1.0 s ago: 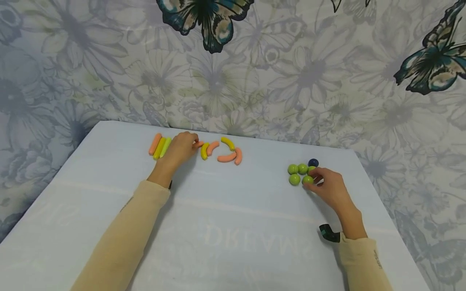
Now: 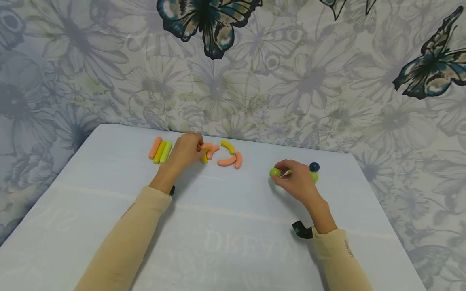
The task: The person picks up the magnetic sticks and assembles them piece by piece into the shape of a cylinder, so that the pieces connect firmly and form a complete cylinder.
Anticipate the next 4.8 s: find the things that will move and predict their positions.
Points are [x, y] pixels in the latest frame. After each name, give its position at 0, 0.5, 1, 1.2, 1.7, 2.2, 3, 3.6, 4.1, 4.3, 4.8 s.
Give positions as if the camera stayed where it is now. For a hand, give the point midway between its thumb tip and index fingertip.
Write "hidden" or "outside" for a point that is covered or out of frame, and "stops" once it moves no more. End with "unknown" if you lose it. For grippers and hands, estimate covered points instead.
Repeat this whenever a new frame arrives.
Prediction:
pink curved magnetic stick: [205, 146] [227, 168] [233, 176] [236, 176] [236, 177] [238, 177] [234, 179] [237, 183] [240, 183] [242, 184] [248, 183]
green magnetic ball: [275, 173] [254, 176] [249, 175] [247, 176] [248, 178] [249, 181] [245, 191] [245, 198] stops
left hand: [197, 150] [218, 170] [224, 178] [225, 178] [228, 178] [224, 175] [198, 155] [197, 158] [194, 157] [195, 155] [205, 156]
right hand: [269, 173] [247, 175] [242, 176] [240, 177] [240, 179] [241, 182] [239, 185] [236, 182] [234, 184] [236, 182] [240, 180]

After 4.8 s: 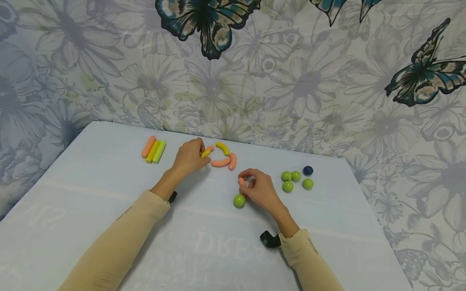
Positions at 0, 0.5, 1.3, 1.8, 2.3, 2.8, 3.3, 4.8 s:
pink curved magnetic stick: [242, 184] [244, 192] [235, 195] stops
green magnetic ball: [239, 200] [233, 196] [221, 196] [218, 196] [217, 194] stops
yellow curved magnetic stick: [205, 154] [215, 170] [218, 182] [219, 183] [219, 180] stops
green magnetic ball: [286, 176] [286, 176] [286, 176] [286, 176] [286, 176] [284, 174] [276, 174] [236, 176]
left hand: [199, 156] [210, 167] [215, 177] [218, 179] stops
right hand: [234, 181] [240, 181] [235, 184] [235, 186] [274, 164] [278, 170] [267, 174] [261, 168]

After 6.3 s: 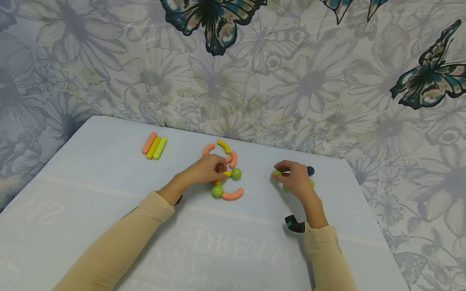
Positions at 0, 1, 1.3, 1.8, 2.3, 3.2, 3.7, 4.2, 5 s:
pink curved magnetic stick: [234, 196] [234, 198] [237, 200] [249, 196] [248, 195] [241, 191] stops
green magnetic ball: [217, 192] [218, 193] [222, 198] [239, 202] [240, 203] [244, 209] [246, 205] [247, 204] [240, 207]
yellow curved magnetic stick: [221, 177] [222, 178] [222, 183] [230, 191] [226, 195] [225, 209] [229, 208] [229, 207] [222, 208]
green magnetic ball: [236, 174] [236, 174] [234, 175] [233, 175] [226, 179] [217, 194] [218, 194] [218, 194] [212, 193]
green magnetic ball: [277, 174] [246, 187] [247, 186] [250, 178] [243, 178] [231, 183] [232, 180] [231, 180] [236, 180]
pink curved magnetic stick: [208, 148] [208, 148] [208, 148] [208, 148] [210, 148] [204, 150] [204, 162] [216, 178] [223, 179]
left hand: [220, 176] [220, 175] [219, 179] [220, 188] [209, 157] [197, 152] [197, 165] [212, 178] [220, 180]
right hand: [267, 172] [239, 184] [240, 186] [244, 180] [238, 179] [229, 185] [233, 185] stops

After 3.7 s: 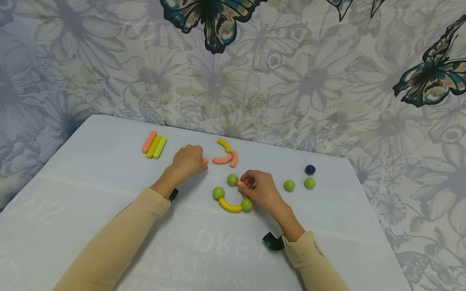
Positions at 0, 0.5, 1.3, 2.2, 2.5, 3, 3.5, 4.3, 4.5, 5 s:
pink curved magnetic stick: [243, 188] [243, 187] [245, 189] [243, 205] [246, 205] [246, 204] [229, 203] [229, 200] [231, 199] [231, 196]
green magnetic ball: [247, 205] [247, 203] [240, 206] [232, 212] [234, 210] [231, 201] [217, 190] [219, 186] [222, 184] [226, 180]
yellow curved magnetic stick: [229, 207] [230, 206] [222, 207] [216, 204] [220, 199] [224, 187] [225, 177] [228, 174] [231, 174] [237, 172]
green magnetic ball: [218, 193] [218, 193] [213, 192] [215, 188] [223, 183] [233, 175] [239, 174] [242, 173] [246, 174] [250, 173]
green magnetic ball: [232, 179] [231, 179] [237, 179] [244, 185] [250, 186] [248, 193] [246, 200] stops
pink curved magnetic stick: [205, 161] [216, 177] [223, 178] [231, 180] [237, 179] [247, 177] [247, 182] [250, 181] [252, 182] [256, 182]
pink straight magnetic stick: [149, 141] [149, 141] [149, 141] [149, 141] [149, 141] [149, 141] [150, 141] [165, 132] [193, 141] [228, 164]
left hand: [197, 164] [212, 177] [220, 179] [226, 181] [224, 173] [187, 139] [142, 137] [162, 130] [189, 139] [224, 165]
right hand: [233, 185] [232, 183] [235, 183] [230, 183] [238, 182] [245, 181] [242, 181] [241, 178] [244, 177] [246, 176]

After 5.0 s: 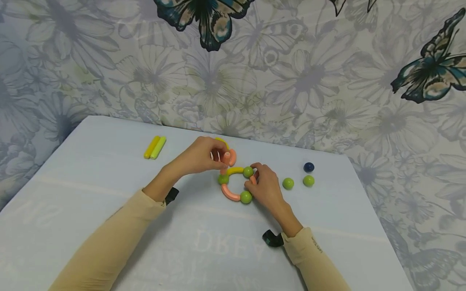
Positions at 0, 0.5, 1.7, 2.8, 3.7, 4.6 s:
pink curved magnetic stick: [229, 195] [228, 195] [218, 186] [220, 190] [229, 180] [235, 175]
green magnetic ball: [224, 179] [225, 181] [232, 179] [234, 183] [243, 178] [249, 175]
yellow curved magnetic stick: [235, 171] [237, 172] [243, 187] [248, 199] [253, 195] [256, 193]
green magnetic ball: [248, 172] [249, 175] [247, 202] [248, 211] [249, 205] [251, 201]
green magnetic ball: [246, 197] [244, 200] [217, 202] [216, 206] [221, 193] [226, 186]
pink curved magnetic stick: [253, 181] [254, 184] [232, 211] [231, 217] [232, 207] [234, 201]
pink straight magnetic stick: [225, 163] [226, 167] [235, 166] [239, 172] [248, 167] [254, 164]
yellow straight magnetic stick: [151, 147] [151, 147] [151, 147] [151, 148] [158, 133] [225, 166]
left hand: [221, 164] [219, 178] [222, 177] [150, 136] [154, 132] [219, 165]
right hand: [244, 175] [243, 179] [237, 181] [227, 184] [235, 180] [241, 175]

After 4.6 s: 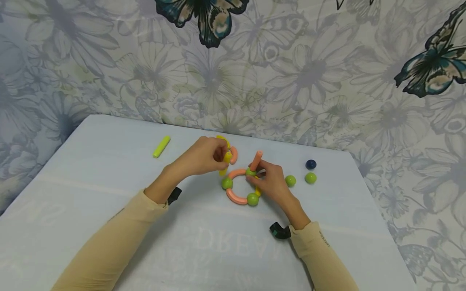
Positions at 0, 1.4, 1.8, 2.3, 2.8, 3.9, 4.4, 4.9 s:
pink curved magnetic stick: [237, 172] [240, 172] [238, 172] [242, 176] [247, 184] [255, 188] [259, 182] [260, 180]
green magnetic ball: [250, 172] [252, 174] [251, 179] [251, 188] [254, 199] [258, 204] [259, 199] [260, 198]
yellow curved magnetic stick: [258, 190] [256, 193] [250, 196] [243, 202] [243, 210] [242, 210] [243, 202] [244, 201]
green magnetic ball: [253, 199] [246, 200] [237, 201] [226, 201] [226, 206] [228, 199] [230, 189] [232, 188]
green magnetic ball: [227, 184] [227, 180] [225, 176] [227, 174] [234, 179] [245, 177] [249, 173] [251, 171]
pink curved magnetic stick: [236, 199] [230, 196] [223, 193] [219, 187] [222, 190] [231, 184] [235, 176] [241, 174]
pink straight magnetic stick: [256, 161] [257, 163] [257, 168] [259, 178] [263, 189] [266, 195] [267, 190] [268, 188]
yellow straight magnetic stick: [226, 163] [226, 167] [225, 164] [229, 160] [236, 164] [249, 164] [255, 160] [257, 159]
lime straight magnetic stick: [162, 146] [162, 146] [162, 146] [162, 146] [162, 146] [163, 145] [189, 141] [235, 170]
left hand: [220, 162] [222, 180] [220, 175] [220, 172] [226, 177] [158, 141] [184, 139] [230, 170]
right hand: [242, 173] [243, 175] [244, 181] [249, 191] [242, 179] [237, 178] [243, 174] [244, 173]

